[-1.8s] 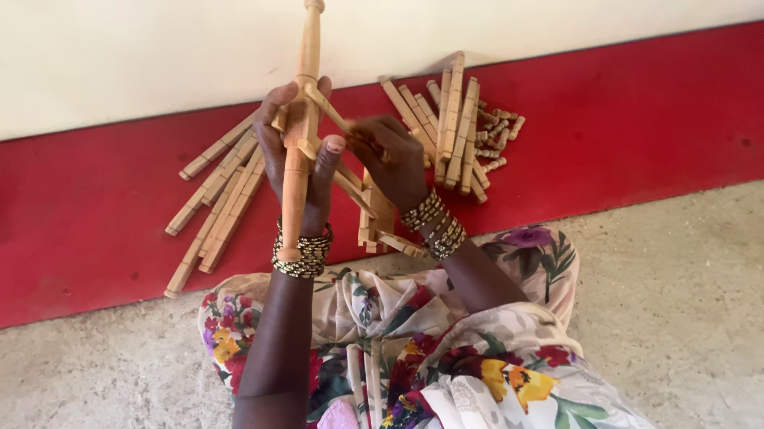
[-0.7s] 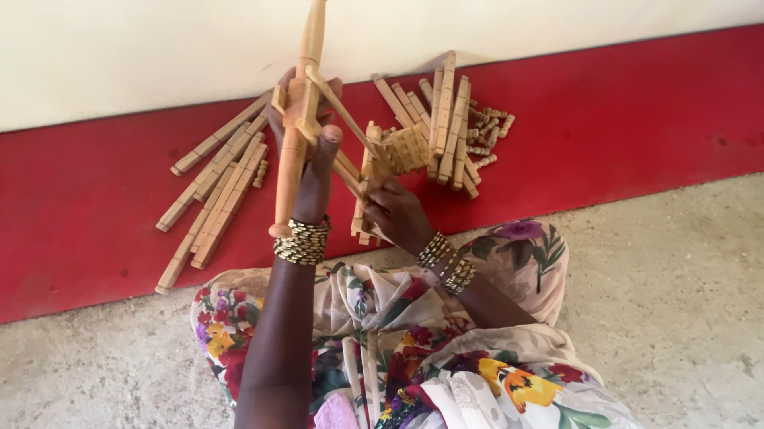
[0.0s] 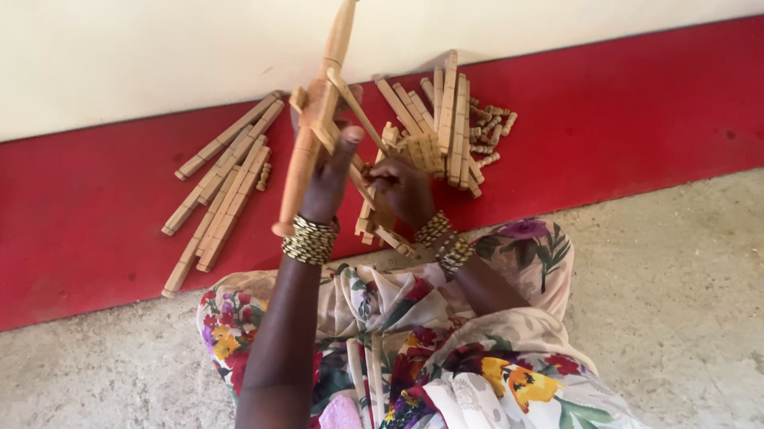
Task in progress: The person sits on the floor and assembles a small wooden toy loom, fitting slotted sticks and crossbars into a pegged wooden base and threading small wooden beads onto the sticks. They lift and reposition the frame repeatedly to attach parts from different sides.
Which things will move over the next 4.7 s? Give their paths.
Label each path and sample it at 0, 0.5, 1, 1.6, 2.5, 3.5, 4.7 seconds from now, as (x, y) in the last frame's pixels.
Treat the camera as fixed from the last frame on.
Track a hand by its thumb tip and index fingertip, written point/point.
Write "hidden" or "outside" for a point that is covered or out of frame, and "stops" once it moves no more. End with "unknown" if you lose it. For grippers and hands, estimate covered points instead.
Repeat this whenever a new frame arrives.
wooden toy cart frame with shafts and crossbar: (356, 164) (361, 130) (353, 130) (358, 148) (363, 151) (363, 162) (356, 140)
small orange-brown cord bundle: hidden (311, 175) (321, 148) (333, 117) (373, 97) (359, 102) (362, 125)
left hand: (354, 132)/(337, 115) (372, 127)/(348, 95) (373, 135)/(345, 104) (370, 131)/(333, 101) (353, 130)/(343, 109) (348, 143)/(335, 117) (355, 131)/(345, 108)
right hand: (370, 167)/(371, 165) (338, 196)/(319, 186) (374, 174)/(344, 165) (378, 111)/(354, 114) (382, 82)/(377, 63) (381, 110)/(372, 92) (363, 152)/(363, 140)

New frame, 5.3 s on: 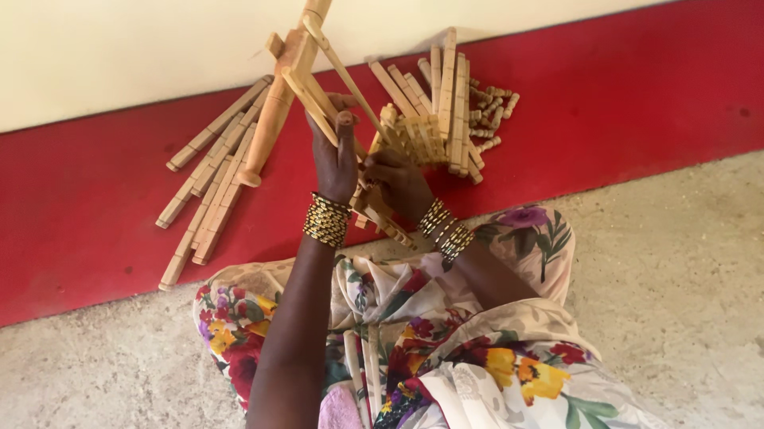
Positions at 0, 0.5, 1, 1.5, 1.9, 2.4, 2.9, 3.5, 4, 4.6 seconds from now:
wooden toy cart frame with shafts and crossbar: (350, 137) (360, 129) (350, 138) (362, 138) (355, 145) (352, 146) (347, 148) (341, 153) (347, 151) (343, 191)
small orange-brown cord bundle: hidden hidden hidden hidden hidden hidden (380, 161) (373, 179) (374, 197) (382, 202)
left hand: (346, 113)/(340, 99) (362, 134)/(346, 118) (361, 155)/(343, 150) (371, 152)/(345, 141) (358, 146)/(340, 149) (350, 147)/(339, 151) (344, 151)/(337, 154) (340, 152)/(329, 151) (348, 152)/(335, 149) (324, 181)/(326, 174)
right hand: (374, 173)/(369, 175) (374, 166)/(372, 150) (374, 157)/(378, 148) (384, 149)/(392, 135) (380, 173)/(388, 166) (362, 188)/(356, 184) (370, 164)/(367, 156) (368, 181)/(364, 159) (367, 203)/(357, 192) (377, 202)/(371, 194)

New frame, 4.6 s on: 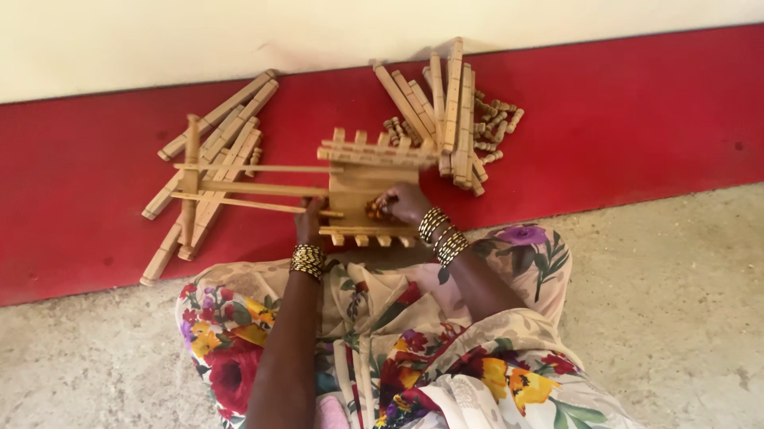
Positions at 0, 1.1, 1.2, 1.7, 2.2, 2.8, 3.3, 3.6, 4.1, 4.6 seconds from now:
wooden toy cart frame with shafts and crossbar: (340, 193) (335, 209) stops
small orange-brown cord bundle: (378, 207) (364, 202) (364, 199) (374, 205) hidden hidden hidden hidden hidden hidden
left hand: (321, 182)/(323, 175) (382, 208)/(382, 194) (376, 206)/(376, 194) (376, 202)/(377, 189) (354, 200)/(355, 188) (367, 203)/(355, 181) (372, 212)/(349, 192) (377, 223)/(356, 193) (372, 210)/(368, 182) (371, 199)/(374, 195)
right hand: (374, 207)/(368, 198) (370, 193)/(363, 187) (370, 198)/(360, 192) (376, 196)/(367, 194) (361, 196)/(353, 192) (360, 192)/(351, 184) (349, 193)/(339, 185) (329, 188)/(325, 180) (363, 203)/(357, 189) (358, 204)/(362, 188)

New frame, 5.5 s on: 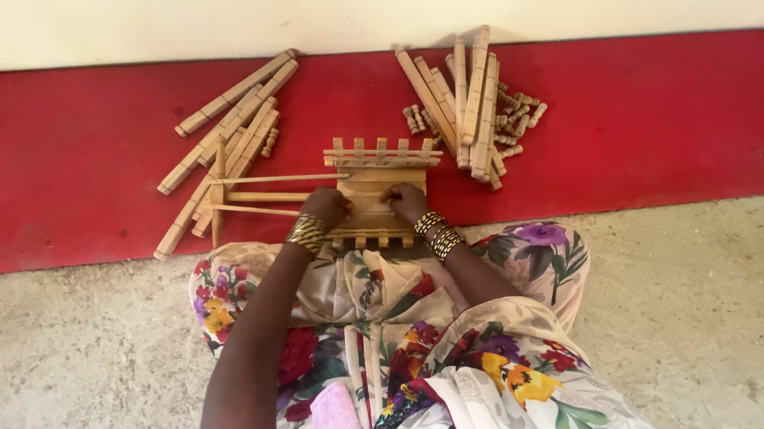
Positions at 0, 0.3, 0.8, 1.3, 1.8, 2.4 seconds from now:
left hand: (360, 205)/(352, 202) (351, 213)/(350, 210) (291, 198)/(286, 199) (294, 176)/(292, 172) (305, 178)/(309, 175) (357, 161)/(358, 156)
right hand: (373, 194)/(367, 189) (376, 196)/(369, 191) (374, 194)/(368, 191) (377, 197)/(367, 192) (381, 199)/(369, 191) (357, 187)/(340, 158)

